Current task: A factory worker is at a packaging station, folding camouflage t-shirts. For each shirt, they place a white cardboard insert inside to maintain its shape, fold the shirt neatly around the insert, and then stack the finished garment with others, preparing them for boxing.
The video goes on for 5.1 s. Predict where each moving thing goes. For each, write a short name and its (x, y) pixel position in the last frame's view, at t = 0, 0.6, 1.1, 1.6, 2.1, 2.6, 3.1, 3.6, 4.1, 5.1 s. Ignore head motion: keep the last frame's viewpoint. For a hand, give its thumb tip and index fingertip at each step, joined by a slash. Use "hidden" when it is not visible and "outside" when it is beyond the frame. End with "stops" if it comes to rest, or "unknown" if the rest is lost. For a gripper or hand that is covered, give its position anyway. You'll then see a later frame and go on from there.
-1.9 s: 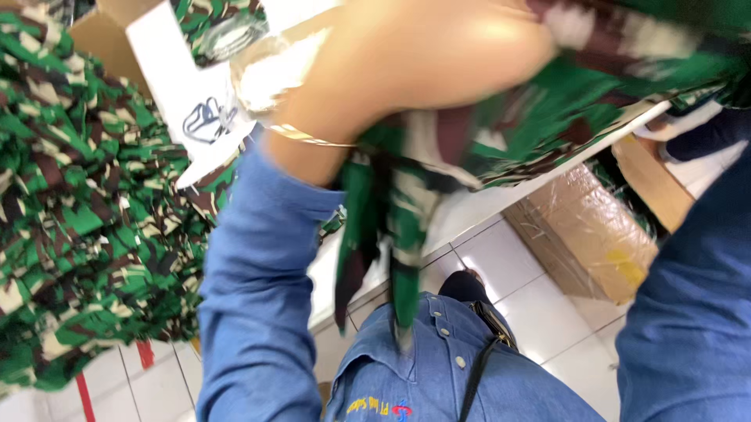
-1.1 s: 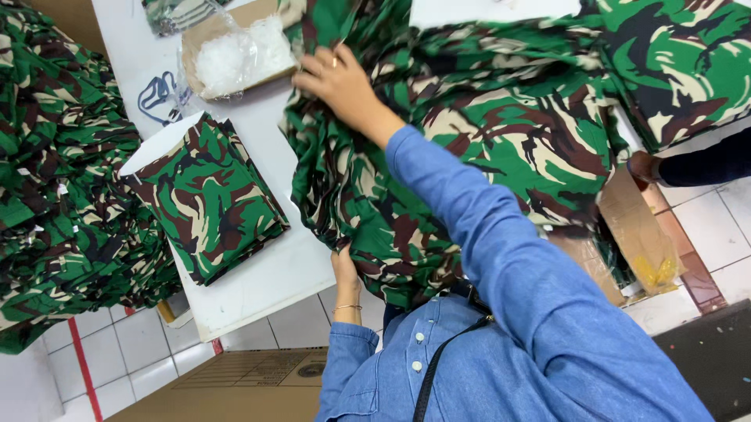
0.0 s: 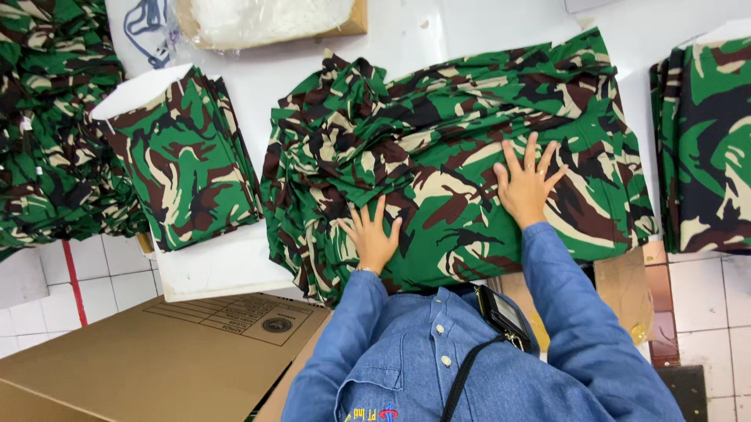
bundle of camouflage t-shirts: (452, 170) (457, 154) (461, 125) (466, 95) (471, 63) (471, 63) hidden hidden hidden hidden
camouflage t-shirt: (458, 199) (460, 194) (488, 145) (485, 148) (459, 183) (459, 183) (459, 183) (420, 171) (408, 161) (408, 161)
white cardboard insert: hidden outside outside outside outside outside (477, 143) (504, 136) (369, 200) (374, 193)
left hand: (401, 223)/(383, 198) (360, 171)/(334, 162) (388, 238)/(369, 217) (353, 178)/(335, 158) (322, 184)/(291, 174) (335, 243)/(310, 228) (369, 256)/(341, 246) (320, 278)/(322, 278) (330, 231)/(306, 228) (341, 214)/(330, 187)
right hand: (497, 168)/(505, 144) (601, 76)/(622, 90) (389, 175)/(376, 158) (284, 138)/(275, 109) outside (658, 9)/outside (531, 185)/(557, 165) (532, 110)/(532, 107) (392, 149)/(386, 144) (383, 149)/(375, 142)

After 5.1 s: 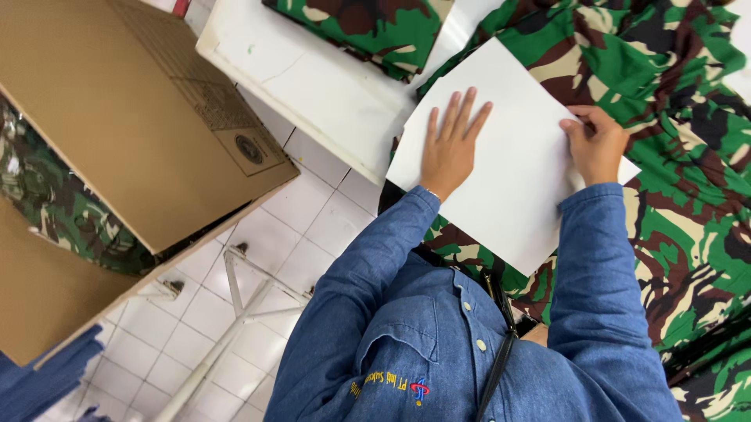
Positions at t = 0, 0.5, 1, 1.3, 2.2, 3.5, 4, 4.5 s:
camouflage t-shirt: (669, 205) (725, 225) (652, 214) (642, 244) (556, 272) (608, 240) (642, 189) (565, 169)
white cardboard insert: (513, 152) (511, 164) (464, 201) (464, 201) (464, 201) (464, 201) (453, 89) (440, 119)
left hand: (464, 139)/(491, 106) (468, 138)/(489, 107) (472, 137)/(484, 111) (484, 146)/(523, 136) (468, 153)/(476, 163) (491, 130)/(485, 106) (471, 134)/(463, 127) (467, 157)/(458, 155)
right hand: (566, 122)/(570, 108) outside (496, 237)/(502, 238) (490, 217)/(491, 195) (435, 283)/(438, 286) (466, 164)/(480, 146) (472, 128)/(481, 122) outside

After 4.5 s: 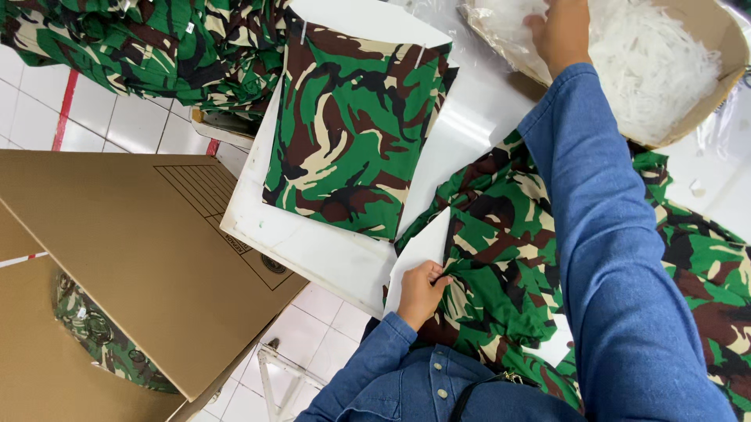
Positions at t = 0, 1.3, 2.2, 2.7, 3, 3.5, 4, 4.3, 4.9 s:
camouflage t-shirt: (540, 293) (548, 288) (570, 295) (581, 323) (581, 356) (547, 339) (574, 339) (586, 341) (576, 338)
white cardboard insert: (422, 249) (420, 251) (417, 242) (415, 240) (424, 239) (411, 259) stops
left hand: (451, 282)/(443, 280) (454, 278)/(438, 292) (449, 273)/(426, 256) (393, 308)/(387, 288) (388, 284)/(384, 272) (506, 340)/(507, 336) (545, 301)/(565, 302) (542, 308)/(548, 316) (526, 323)/(541, 319)

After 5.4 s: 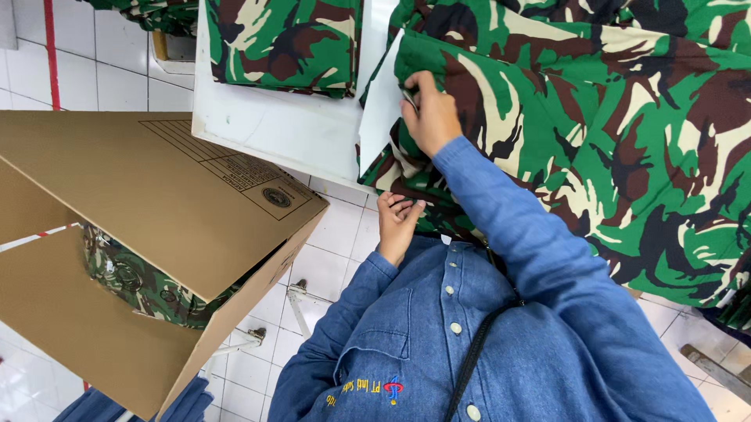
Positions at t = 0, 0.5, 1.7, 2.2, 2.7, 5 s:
camouflage t-shirt: (516, 141) (478, 142) (533, 172) (554, 173) (552, 174) (546, 175)
white cardboard insert: (379, 105) (388, 96) (510, 75) (524, 83) (528, 84) (491, 92)
left hand: (420, 207)/(395, 198) (404, 173)/(389, 172) (450, 119)/(445, 115) (468, 132)/(453, 124) (475, 136)/(469, 127) (573, 82)/(570, 61)
right hand: (405, 112)/(411, 92) (518, 75)/(542, 71) (575, 66)/(590, 59) unknown

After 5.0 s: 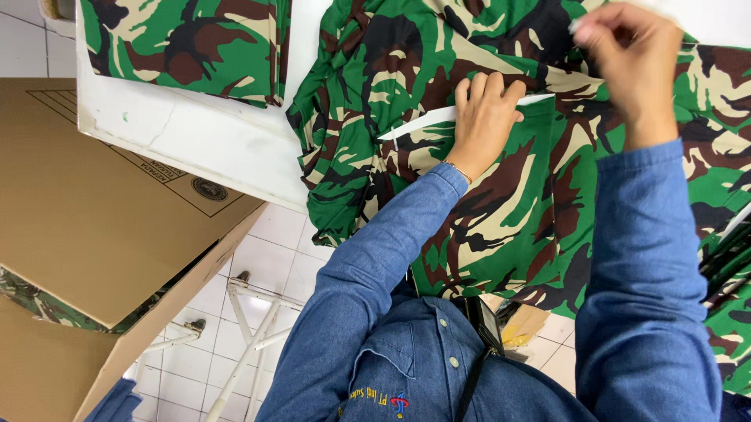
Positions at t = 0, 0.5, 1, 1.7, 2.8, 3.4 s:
camouflage t-shirt: (487, 211) (482, 211) (483, 210) (472, 207) (689, 281) (689, 281)
camouflage t-shirt: hidden hidden hidden hidden (511, 188) (544, 199)
white cardboard insert: (440, 117) (431, 117) (428, 116) (406, 110) hidden outside
small white plastic clip: (394, 143) (394, 143) (394, 143) (369, 141) hidden hidden
small white plastic clip: (575, 27) (537, 91) (527, 95) (511, 114) hidden hidden
left hand: (520, 119)/(518, 100) (520, 107)/(520, 106) (522, 108)/(523, 117) (503, 116)/(506, 99) (461, 153)/(487, 125) (525, 27)/(522, 3)
right hand: (563, 54)/(562, 55) (542, 83)/(544, 84) (537, 85)/(530, 91) (520, 208)/(538, 206) (563, 165)/(572, 146) outside

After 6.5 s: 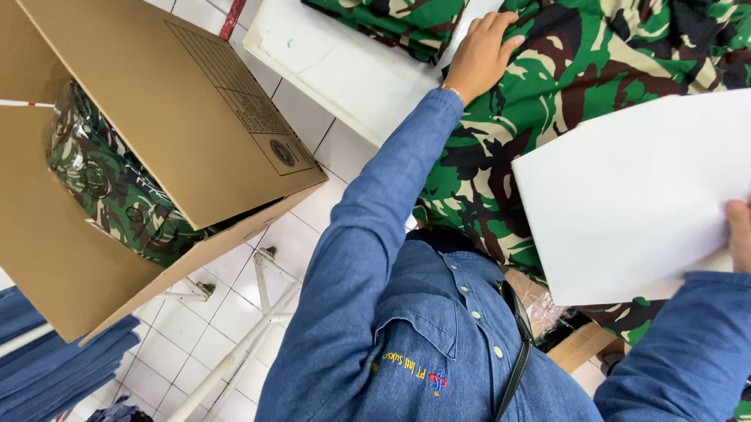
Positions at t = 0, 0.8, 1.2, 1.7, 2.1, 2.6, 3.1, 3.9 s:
camouflage t-shirt: (575, 94) (623, 81) (623, 81) (623, 81) outside (631, 164) (581, 284) (583, 263)
white cardboard insert: (634, 199) (525, 146) (523, 149) (530, 159) (516, 165) (489, 198) stops
left hand: (526, 37)/(520, 15) (519, 137)/(502, 87) (519, 143)/(501, 94) (514, 135)/(492, 89) (508, 137)/(486, 91) (493, 142)/(500, 105) (479, 142)/(494, 148) (472, 147)/(489, 152)
right hand: (719, 188)/(722, 180) (578, 106)/(582, 100) (578, 104)/(584, 100) (573, 112)/(577, 104) (639, 15)/outside (528, 177)/(535, 154) (459, 278)/(472, 271) (453, 252)/(457, 263)

